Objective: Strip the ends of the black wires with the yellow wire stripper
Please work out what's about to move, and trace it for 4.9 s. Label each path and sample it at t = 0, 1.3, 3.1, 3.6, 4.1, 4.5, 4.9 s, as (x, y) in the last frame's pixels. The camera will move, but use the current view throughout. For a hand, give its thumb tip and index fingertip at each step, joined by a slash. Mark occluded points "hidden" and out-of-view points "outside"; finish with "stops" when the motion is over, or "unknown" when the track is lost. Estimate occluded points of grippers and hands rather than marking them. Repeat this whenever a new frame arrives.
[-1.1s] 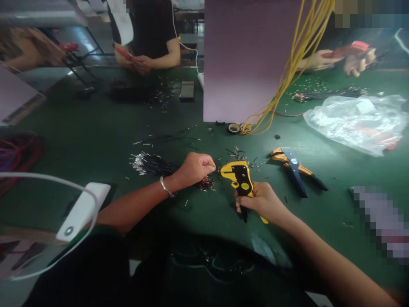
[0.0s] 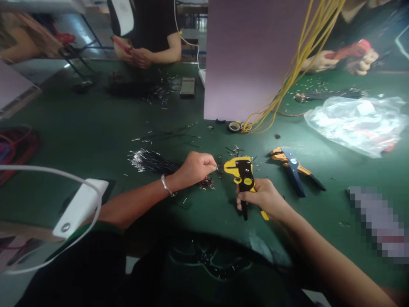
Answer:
yellow and black wire stripper: (246, 182) (241, 191) (234, 192) stops
thin black wire: (217, 168) (210, 159) (223, 178) (228, 182) (231, 188) (234, 203) (229, 182)
left hand: (214, 166)/(214, 170) (208, 159)/(209, 164) (218, 174)/(221, 181) (224, 184)/(224, 192) (226, 192)/(226, 200) (228, 204)/(228, 213) (225, 184)/(225, 191)
right hand: (237, 200)/(239, 198) (232, 207)/(231, 204) (242, 187)/(236, 190) (240, 186)/(233, 186) (244, 190)/(237, 195) (257, 181)/(254, 191) (250, 182)/(245, 184)

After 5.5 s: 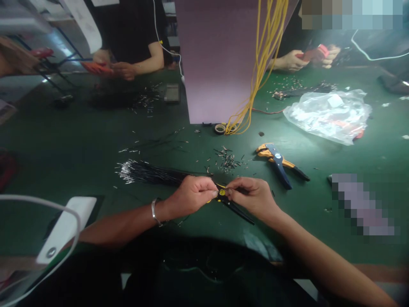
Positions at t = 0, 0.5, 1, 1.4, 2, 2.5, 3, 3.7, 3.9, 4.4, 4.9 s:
yellow and black wire stripper: (222, 194) (222, 194) (222, 194) (222, 194) (222, 193) (224, 190) (232, 172) (217, 176) (219, 175) (218, 178) (222, 179)
thin black wire: (218, 190) (218, 189) (216, 186) (210, 177) (208, 173) (204, 168) (197, 160) (208, 176) stops
left hand: (216, 193)/(218, 197) (214, 192)/(217, 196) (212, 191)/(214, 195) (211, 179)/(210, 181) (209, 174)/(206, 176) (205, 168)/(202, 170) (199, 160)/(194, 161) (212, 183)/(209, 181) (211, 186)/(212, 181) (216, 182)/(216, 181) (213, 182)/(215, 178)
right hand: (230, 191)/(226, 194) (233, 190)/(232, 196) (251, 170)/(249, 174) (238, 171)/(235, 162) (222, 199)/(228, 196) (236, 202)/(232, 193) (241, 178)/(235, 180) (217, 197)/(223, 180) (218, 196)/(226, 178) (215, 200)/(223, 183) (224, 206)/(216, 191)

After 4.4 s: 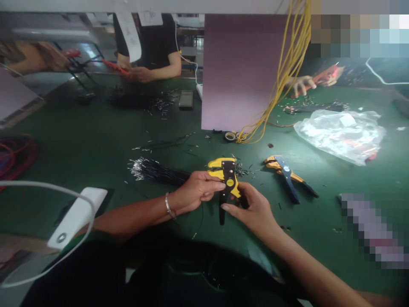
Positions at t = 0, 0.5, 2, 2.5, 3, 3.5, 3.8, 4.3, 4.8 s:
yellow and black wire stripper: (229, 183) (234, 184) (231, 182) (231, 184) (233, 184) (232, 184) (231, 184) (233, 181) (239, 175)
thin black wire: (222, 183) (221, 181) (222, 181) (223, 183) (223, 183) (222, 182) (223, 182) (224, 182) (217, 175)
left hand: (226, 187)/(225, 186) (224, 186)/(225, 183) (223, 181)/(222, 185) (224, 184)/(221, 188) (225, 182)/(221, 188) (224, 184)/(221, 188) (224, 183)/(222, 188) (225, 183)/(223, 186) (217, 175)/(217, 177)
right hand: (223, 205)/(231, 189) (232, 211)/(225, 196) (228, 205)/(225, 188) (223, 201)/(226, 196) (224, 198)/(227, 196) (225, 198)/(228, 197) (226, 197)/(230, 198) (226, 192)/(233, 196) (232, 189)/(233, 187)

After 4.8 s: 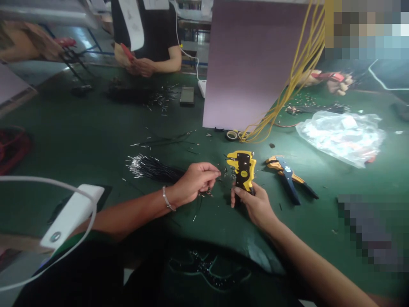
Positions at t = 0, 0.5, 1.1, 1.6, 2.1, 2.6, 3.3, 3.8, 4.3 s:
yellow and black wire stripper: (244, 175) (249, 179) (239, 188) (240, 188) (236, 193) (239, 195) (239, 196) (240, 195) (249, 189)
thin black wire: (220, 174) (215, 163) (217, 169) (217, 170) (215, 173) (218, 177) (217, 177) (217, 178) (212, 170)
left hand: (221, 174)/(221, 176) (214, 164)/(216, 164) (216, 170)/(215, 173) (216, 172)/(216, 173) (215, 176)/(215, 178) (218, 178)/(216, 180) (216, 180)/(217, 182) (214, 181)/(217, 182) (211, 172)/(209, 175)
right hand: (236, 189)/(237, 187) (244, 200)/(238, 187) (239, 213)/(228, 197) (242, 215)/(228, 198) (242, 225)/(223, 198) (238, 216)/(226, 204) (230, 211)/(228, 208) (230, 208)/(231, 208) (236, 201)/(237, 201)

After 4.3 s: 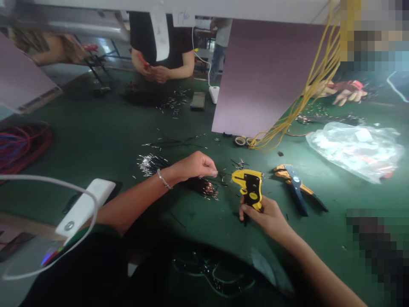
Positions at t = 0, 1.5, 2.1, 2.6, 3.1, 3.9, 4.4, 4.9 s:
yellow and black wire stripper: (252, 194) (241, 199) (242, 201) (243, 195) (242, 196) (240, 194) (248, 193) (252, 191)
thin black wire: (217, 173) (218, 163) (217, 161) (220, 169) (217, 160) (219, 165) (218, 161) (212, 154)
left hand: (216, 175)/(214, 178) (222, 163)/(211, 171) (223, 163)/(211, 171) (223, 167)/(213, 175) (221, 164)/(211, 171) (223, 166)/(213, 172) (220, 162)/(211, 169) (215, 155)/(207, 162)
right hand: (240, 206)/(240, 205) (232, 211)/(231, 212) (233, 213)/(232, 214) (234, 208)/(235, 210) (231, 210)/(233, 211) (229, 208)/(231, 207) (233, 206)/(235, 204) (241, 205)/(237, 198)

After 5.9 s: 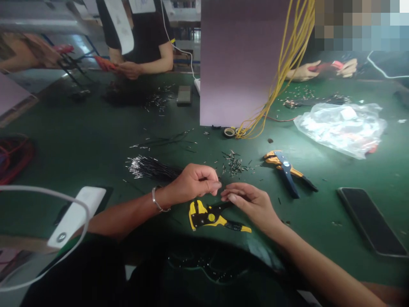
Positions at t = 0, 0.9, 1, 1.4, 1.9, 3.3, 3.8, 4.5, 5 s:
yellow and black wire stripper: (213, 218) (213, 218) (213, 218) (213, 218) (214, 218) (232, 192) (232, 194) stops
thin black wire: (221, 185) (219, 179) (217, 177) (215, 171) (207, 160) (206, 164) (209, 165) stops
left hand: (222, 184)/(213, 193) (219, 179)/(212, 187) (219, 178)/(212, 186) (218, 172)/(211, 180) (209, 160)/(203, 168) (208, 161)/(197, 168) (209, 162)/(199, 169) stops
right hand: (228, 197)/(227, 191) (240, 180)/(239, 189) (244, 175)/(242, 181) (243, 182)/(242, 182) (228, 226)/(218, 209) (238, 217)/(223, 197) (235, 218)/(223, 200) (232, 215)/(227, 204) (231, 216)/(228, 207)

